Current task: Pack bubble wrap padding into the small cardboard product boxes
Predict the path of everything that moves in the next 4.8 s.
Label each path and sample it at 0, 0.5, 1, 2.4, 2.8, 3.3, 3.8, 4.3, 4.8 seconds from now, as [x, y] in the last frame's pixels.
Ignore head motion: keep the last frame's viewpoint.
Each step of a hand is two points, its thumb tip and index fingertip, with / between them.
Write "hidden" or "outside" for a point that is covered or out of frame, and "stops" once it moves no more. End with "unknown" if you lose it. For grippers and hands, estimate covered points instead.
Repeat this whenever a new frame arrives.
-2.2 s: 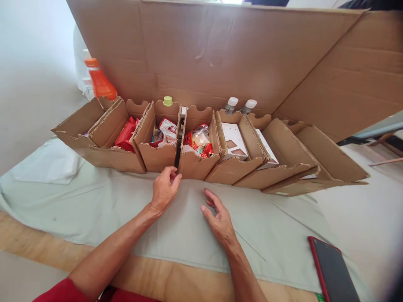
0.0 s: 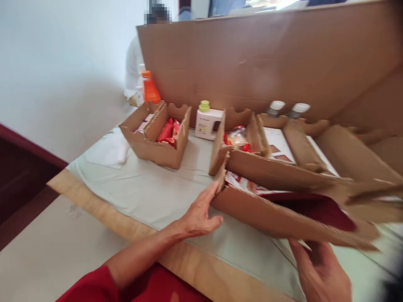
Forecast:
cardboard box with maroon and white pouch: [286, 201] [273, 198] stops
clear bubble wrap strip: [116, 153] [116, 155] [148, 188] [224, 253] [221, 240] [213, 239] [214, 237] [190, 231] [187, 211]
left hand: [218, 220]/[217, 185] [124, 160]/[121, 155] [142, 200]/[146, 190] [188, 226]/[188, 222] [182, 216]/[184, 200] [201, 247]/[206, 223] [181, 222]/[179, 212] [178, 191]/[184, 180] [170, 239]/[181, 220]

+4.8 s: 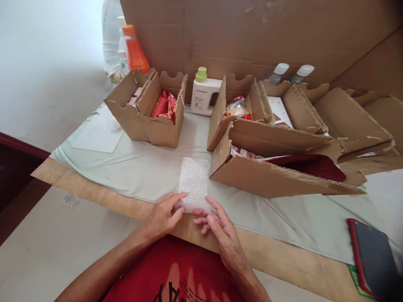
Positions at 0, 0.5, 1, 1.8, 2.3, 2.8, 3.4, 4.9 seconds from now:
cardboard box with maroon and white pouch: [282, 164] [282, 164] [282, 164] [282, 164] [282, 164] [287, 167] [285, 162] [273, 153]
clear bubble wrap strip: [193, 186] [191, 188] [190, 187] [185, 188] [226, 226] [379, 145] [265, 148] hidden
left hand: [178, 213]/[187, 196] [182, 204]/[186, 186] [179, 196]/[182, 188] [176, 195]/[173, 180] [207, 229]/[222, 203] [230, 169]/[250, 169] [226, 170]/[245, 173] [218, 177]/[204, 144]
right hand: [210, 216]/[205, 202] [202, 209]/[194, 205] [200, 208]/[193, 201] [195, 193]/[190, 189] [225, 236]/[217, 224] [383, 182]/[356, 172] [269, 169]/[246, 164] [291, 196]/[287, 193]

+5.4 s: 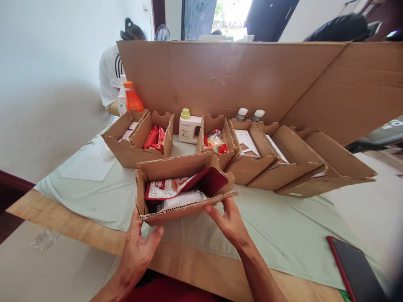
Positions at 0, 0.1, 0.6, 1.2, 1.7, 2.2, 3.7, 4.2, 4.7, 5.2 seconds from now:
cardboard box with maroon and white pouch: [183, 190] [175, 190] [165, 177] [184, 151] [184, 143] stops
cardboard box with red snack bags: [154, 140] [154, 140] [154, 140] [154, 140] [154, 140] [153, 144] [238, 187] stops
clear bubble wrap strip: [106, 154] [106, 154] [106, 154] [106, 154] [106, 154] [106, 154] [106, 154] [100, 154] [152, 234] [192, 273]
left hand: [158, 220]/[143, 198] [156, 227]/[140, 205] [161, 238]/[146, 212] [194, 202]/[182, 176] [184, 200]/[176, 177] [132, 217]/[135, 205] [133, 186]/[137, 180] [97, 145]/[96, 146] [140, 222]/[138, 231] [176, 283]/[169, 285]
right hand: [205, 201]/[208, 185] [199, 193]/[205, 173] [192, 171]/[197, 156] [203, 183]/[198, 178] [194, 184]/[190, 181] [157, 158]/[152, 159] unknown

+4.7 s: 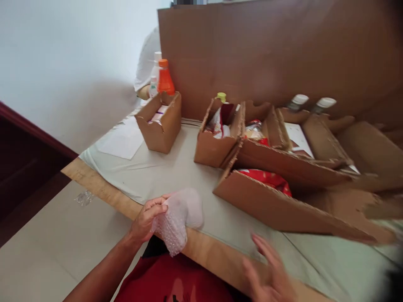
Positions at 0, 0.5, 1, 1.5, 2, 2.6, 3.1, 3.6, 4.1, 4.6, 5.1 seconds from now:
cardboard box with red snack bags: [293, 195] [293, 195] [293, 195] [293, 195] [272, 186] [286, 185] stops
clear bubble wrap strip: [178, 218] [219, 268] outside [233, 242] [246, 241] [243, 238] [248, 241] [225, 246] [205, 218] [198, 199] [197, 204]
left hand: [168, 205]/[165, 213] [209, 274]/[195, 271] outside/[193, 300] [201, 209]/[199, 207] [225, 193]/[224, 185] [221, 231]/[233, 233] [201, 214]/[209, 207] [185, 184]/[190, 179] [197, 253]/[206, 218] [191, 210]/[196, 191] [185, 223]/[192, 213]
right hand: [247, 259]/[256, 238] [248, 260]/[249, 223] [273, 275]/[243, 228] [298, 271]/[296, 265] [299, 216]/[301, 220] [249, 242]/[238, 227] [326, 277]/[327, 261] [274, 289]/[270, 259] [229, 247]/[215, 240] [219, 236]/[209, 223] [211, 225]/[205, 218]

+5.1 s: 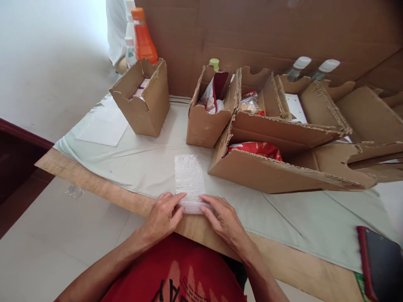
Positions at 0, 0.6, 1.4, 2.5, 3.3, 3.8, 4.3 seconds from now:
cardboard box with red snack bags: [282, 157] [282, 157] [282, 157] [282, 157] [279, 162] [258, 157] [205, 177]
clear bubble wrap strip: [190, 186] [190, 193] [185, 199] [304, 167] [296, 165] stops
left hand: [179, 206]/[186, 196] [179, 207]/[186, 198] [180, 198]/[180, 183] [210, 215]/[216, 213] [231, 173]/[225, 147] [200, 181]/[196, 170] [167, 172]/[169, 156]
right hand: [205, 206]/[199, 199] [203, 208]/[197, 203] [197, 204]/[196, 195] [306, 156]/[313, 159] [307, 190]/[307, 186] [284, 206]/[280, 200] [218, 224]/[225, 205]

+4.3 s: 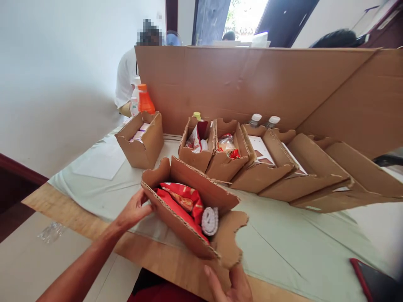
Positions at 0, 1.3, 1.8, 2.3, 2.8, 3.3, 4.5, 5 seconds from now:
cardboard box with red snack bags: [192, 210] [168, 141] stops
cardboard box with white and purple tissue packs: [141, 140] [141, 140] [141, 140] [141, 140] [148, 192] [151, 193] [245, 190] [245, 190]
left hand: [159, 205]/[161, 189] [154, 172]/[150, 164] [156, 169]/[158, 158] [131, 152]/[134, 155] [86, 170]/[81, 160] [110, 188]/[125, 179] [170, 203]/[172, 194] [127, 149]/[128, 145]
right hand: [209, 264]/[215, 239] [182, 203]/[182, 189] [181, 203]/[180, 191] [181, 201]/[180, 191] [182, 202]/[181, 193] [190, 228]/[187, 205] unknown

